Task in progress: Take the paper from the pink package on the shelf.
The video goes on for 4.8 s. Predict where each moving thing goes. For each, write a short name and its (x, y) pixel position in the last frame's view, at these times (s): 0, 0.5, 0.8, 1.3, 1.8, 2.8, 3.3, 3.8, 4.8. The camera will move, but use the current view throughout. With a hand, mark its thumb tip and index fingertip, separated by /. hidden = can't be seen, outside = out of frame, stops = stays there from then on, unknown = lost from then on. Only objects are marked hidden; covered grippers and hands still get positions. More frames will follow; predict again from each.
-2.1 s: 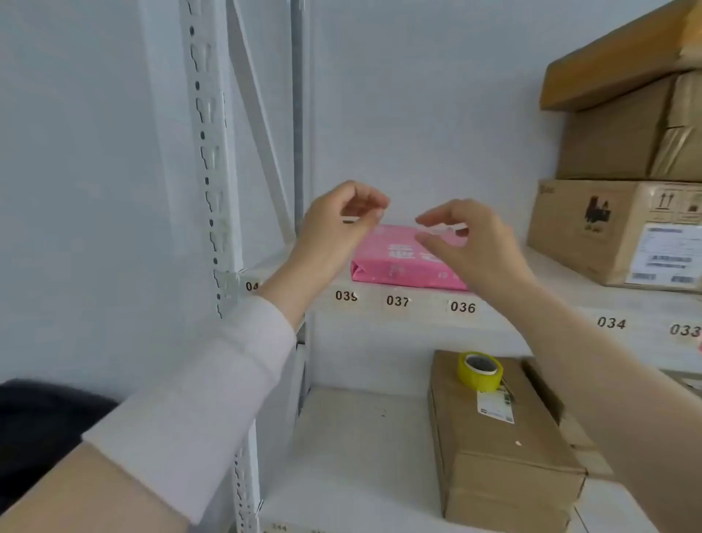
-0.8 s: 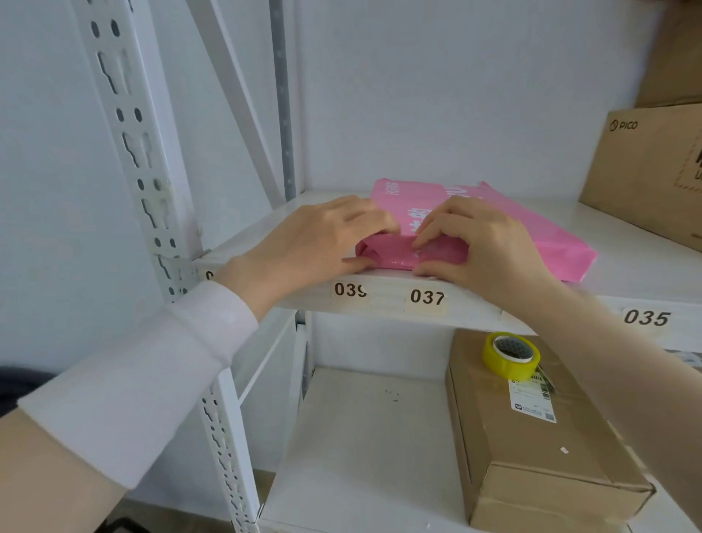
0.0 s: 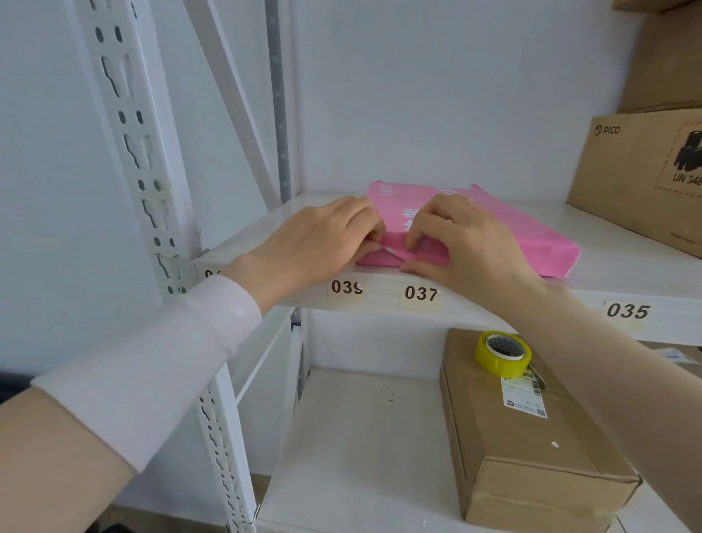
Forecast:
pink paper package: (461, 224) (459, 222) (459, 221) (442, 221) (438, 221) (485, 224) (469, 222) (466, 221) (475, 230)
left hand: (378, 231)/(369, 233) (382, 233)/(366, 228) (386, 229)/(376, 218) (407, 232)/(406, 224) (436, 241)/(431, 227) (485, 222)/(496, 218) (528, 250)/(514, 248) (513, 265)/(513, 264) (450, 270)/(439, 268)
right hand: (404, 265)/(415, 249) (413, 226)/(417, 222) (403, 241)/(419, 233) (456, 236)/(463, 238) (455, 226)/(463, 220) (523, 224)/(519, 221) (554, 258)/(556, 259) (571, 243)/(568, 246) (547, 285)/(557, 284)

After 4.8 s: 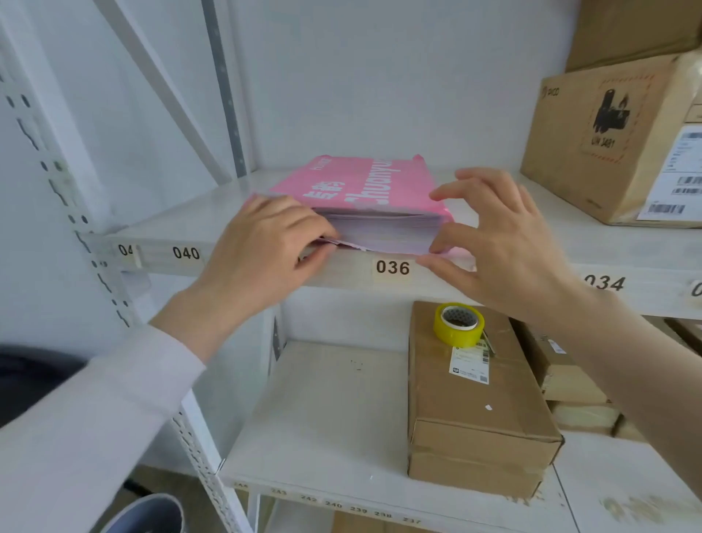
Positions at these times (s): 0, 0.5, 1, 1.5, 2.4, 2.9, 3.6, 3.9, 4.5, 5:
pink paper package: (362, 200) (371, 197) (369, 198) (368, 197) (362, 189) (363, 187) (365, 186) (365, 185) (363, 192) (363, 192)
thin stack of white paper: hidden hidden hidden hidden (348, 210) (347, 205) (350, 199) (347, 198) (347, 221) (334, 247)
left hand: (327, 238)/(327, 237) (254, 221)/(253, 213) (251, 203)/(243, 213) (292, 243)/(295, 251) (293, 204)/(294, 203) (312, 200)/(305, 202) (320, 191)/(309, 200) (318, 185)/(310, 198) (300, 209)/(295, 220) (293, 260)/(309, 256)
right hand: (417, 251)/(440, 251) (277, 238)/(300, 243) (273, 231)/(301, 242) (310, 253)/(310, 247) (400, 210)/(403, 212) (397, 196)/(399, 206) (394, 188)/(395, 202) (384, 192)/(391, 200) (394, 214)/(392, 230) (372, 278)/(380, 280)

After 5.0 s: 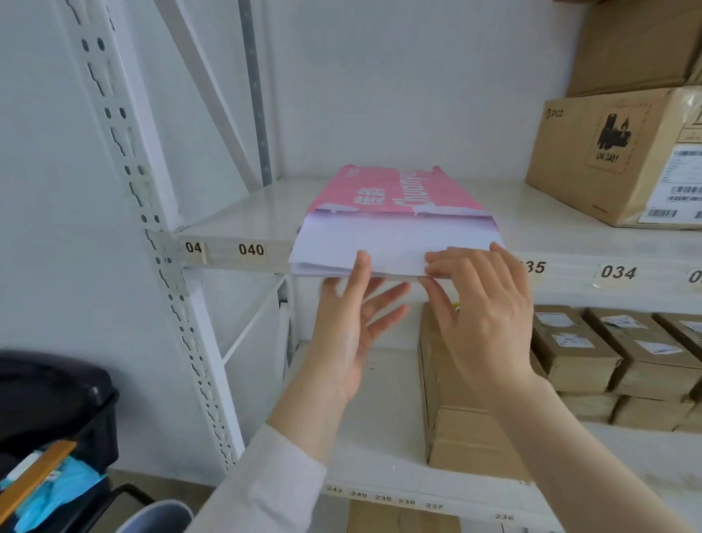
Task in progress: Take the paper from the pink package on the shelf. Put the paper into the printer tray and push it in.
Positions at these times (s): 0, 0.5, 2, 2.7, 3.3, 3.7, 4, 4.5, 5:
thin stack of white paper: (397, 240) (398, 254) outside outside hidden hidden hidden hidden hidden
left hand: (372, 249)/(366, 249) (383, 281)/(395, 277) outside/(389, 525) outside unknown
right hand: (431, 265)/(435, 267) (436, 265)/(418, 273) outside outside unknown

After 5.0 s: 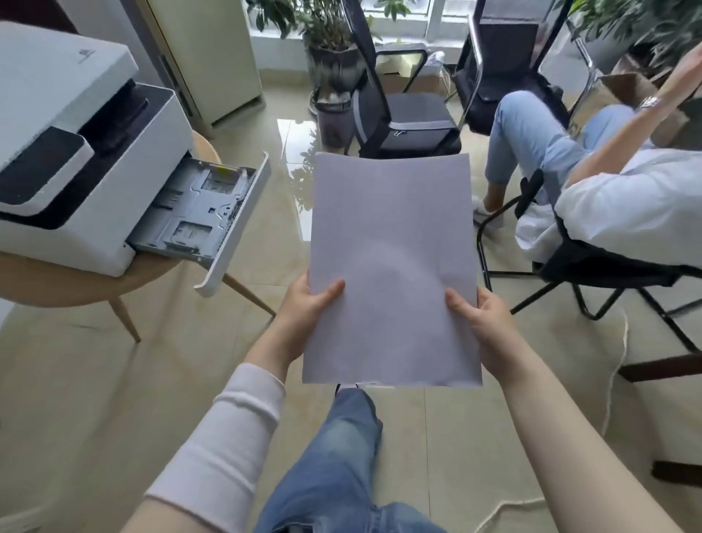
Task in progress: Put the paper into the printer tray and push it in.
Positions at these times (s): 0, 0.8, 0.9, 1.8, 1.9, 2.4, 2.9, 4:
thin stack of white paper: (393, 269) (341, 146) (325, 148) (236, 195) (233, 195) (214, 201) (205, 205) (194, 199)
left hand: (342, 281)/(343, 266) (315, 161)/(310, 161) (299, 166)/(293, 166) (220, 213)/(219, 222) (217, 212)/(217, 222) (209, 220)/(212, 226) (201, 228)/(205, 239) (206, 239)/(193, 243)
right hand: (444, 290)/(439, 278) (373, 134)/(367, 137) (354, 134)/(350, 136) (253, 173)/(254, 178) (249, 174)/(250, 179) (230, 181)/(234, 187) (240, 182)/(238, 184) (233, 178)/(227, 168)

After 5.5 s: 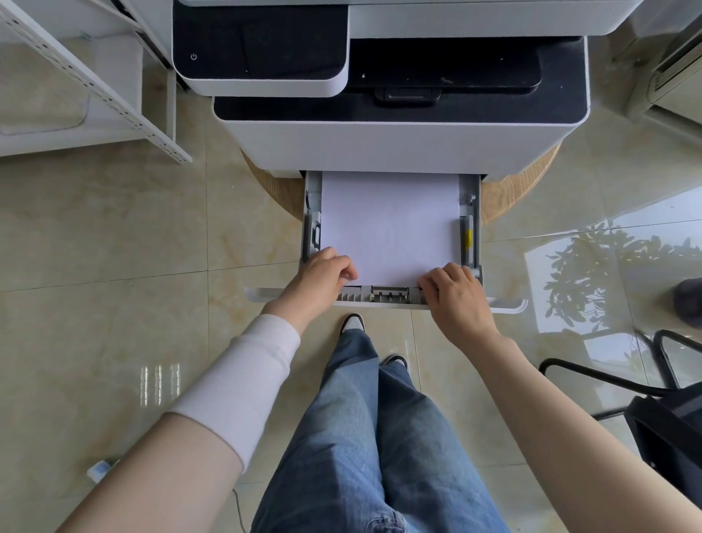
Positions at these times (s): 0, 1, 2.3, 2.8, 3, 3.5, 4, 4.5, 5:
thin stack of white paper: (389, 227) (389, 223) (377, 219) (382, 224) stops
left hand: (339, 277)/(351, 278) (328, 275)/(326, 236) (337, 286)/(305, 213) (309, 287)/(329, 274) (335, 274)/(341, 255) (298, 298)/(311, 285) (312, 293)/(331, 282) (312, 291)/(334, 283) (316, 236)/(312, 226)
right hand: (428, 280)/(431, 284) (444, 277)/(451, 275) (417, 282)/(453, 213) (408, 278)/(410, 234) (404, 282)/(403, 254) (390, 320)/(396, 299) (392, 318)/(396, 300) (430, 290)/(431, 284) (473, 234)/(472, 227)

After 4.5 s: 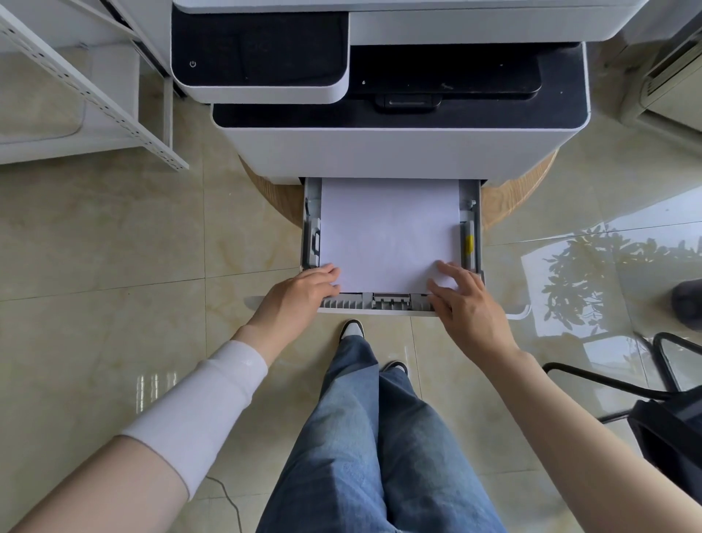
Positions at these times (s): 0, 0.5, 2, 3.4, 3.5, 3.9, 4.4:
printer paper tray: (391, 251) (391, 251) (391, 251) (393, 220) (395, 212) (392, 194) (388, 183)
left hand: (312, 299)/(334, 290) (317, 243)/(313, 233) (341, 320)/(306, 273) (316, 237)/(283, 207) (316, 227)/(252, 184) (313, 194)/(248, 144) (305, 179)/(256, 153)
right hand: (432, 297)/(433, 291) (474, 239)/(473, 233) (446, 332)/(486, 280) (462, 248)/(501, 219) (464, 233)/(537, 196) (460, 201)/(529, 149) (462, 182)/(516, 166)

